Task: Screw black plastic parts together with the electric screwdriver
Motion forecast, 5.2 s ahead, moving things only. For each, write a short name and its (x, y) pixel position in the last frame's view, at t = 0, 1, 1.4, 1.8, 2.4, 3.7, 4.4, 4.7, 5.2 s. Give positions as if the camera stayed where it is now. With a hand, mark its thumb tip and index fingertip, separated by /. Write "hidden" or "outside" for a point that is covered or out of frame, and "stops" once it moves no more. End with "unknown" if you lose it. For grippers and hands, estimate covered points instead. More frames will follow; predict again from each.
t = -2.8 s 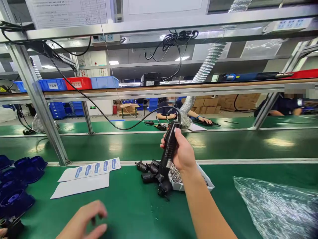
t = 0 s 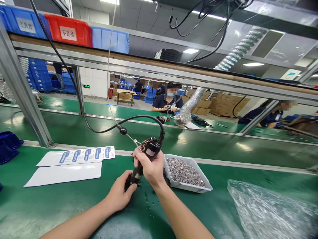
black electric screwdriver: (146, 159) (144, 159) (152, 158) (149, 159) (151, 154) (148, 154) (132, 168) stops
black plastic pump part: (130, 183) (130, 182) (132, 182) (132, 182) (131, 181) (131, 181) (123, 173) stops
left hand: (136, 184)/(137, 179) (135, 185)/(137, 180) (135, 186)/(137, 178) (135, 186)/(137, 179) (137, 186)/(137, 179) (135, 184)/(135, 177) (129, 175)/(128, 170) stops
right hand: (137, 149)/(141, 150) (135, 149)/(141, 150) (144, 150)/(148, 150) (140, 153)/(144, 151) (142, 146)/(146, 147) (143, 142)/(148, 143) (132, 165)/(132, 167) (131, 173)/(131, 176) (137, 152)/(138, 158)

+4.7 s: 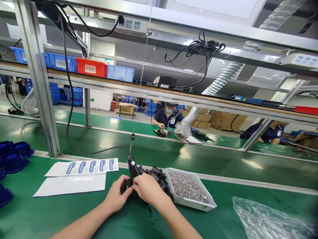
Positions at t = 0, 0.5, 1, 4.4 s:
black plastic pump part: (127, 186) (129, 185) (130, 184) (66, 217)
left hand: (133, 187)/(132, 183) (132, 188)/(132, 181) (133, 188)/(133, 180) (56, 235)/(75, 197)
right hand: (135, 186)/(135, 189) (141, 164)/(141, 170) (137, 178)/(136, 181) (127, 201)/(125, 204)

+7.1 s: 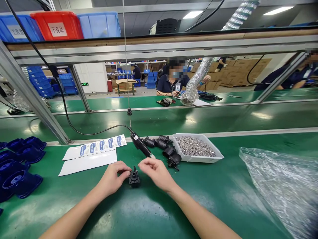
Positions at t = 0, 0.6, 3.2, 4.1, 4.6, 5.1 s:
left hand: (130, 171)/(134, 173) (125, 164)/(125, 166) (129, 167)/(129, 174) (128, 180)/(129, 187) (128, 191)/(132, 198) (122, 187)/(126, 196)
right hand: (140, 165)/(139, 169) (137, 181)/(128, 181) unknown

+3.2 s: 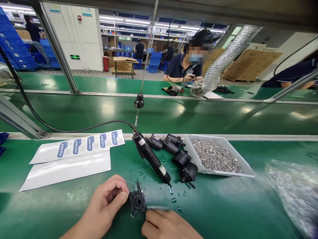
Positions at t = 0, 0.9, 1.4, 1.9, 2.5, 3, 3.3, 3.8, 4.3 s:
black electric screwdriver: (151, 158) (151, 158) (151, 158) (151, 158) (151, 158) (151, 158) (148, 150) (157, 146) (164, 165)
black plastic pump part: (138, 201) (138, 201) (138, 201) (138, 201) (136, 204) (138, 205) (136, 196) (131, 193) (132, 194)
left hand: (127, 189)/(126, 197) (124, 212)/(125, 220) (123, 215)/(127, 225) (115, 211)/(120, 223) (132, 211)/(126, 200) (134, 212)/(128, 202) (137, 209)/(130, 185) (136, 200)/(134, 190) (136, 201)/(135, 191)

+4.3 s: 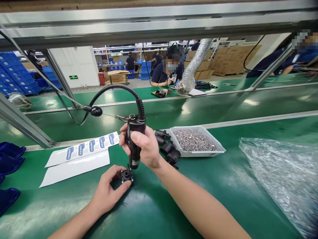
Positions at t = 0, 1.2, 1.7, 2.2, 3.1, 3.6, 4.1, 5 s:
black electric screwdriver: (135, 141) (130, 145) (141, 145) (140, 152) (128, 158) (125, 160) (126, 161) (131, 149)
black plastic pump part: (126, 176) (126, 176) (126, 177) (127, 178) (122, 184) (123, 183) (122, 183) (125, 181)
right hand: (129, 133)/(123, 131) (113, 146)/(120, 145) (129, 139)/(131, 132) (139, 142)/(136, 135) (104, 166)/(111, 155) (94, 175)/(104, 161) (95, 171)/(106, 164) (107, 149)/(117, 142)

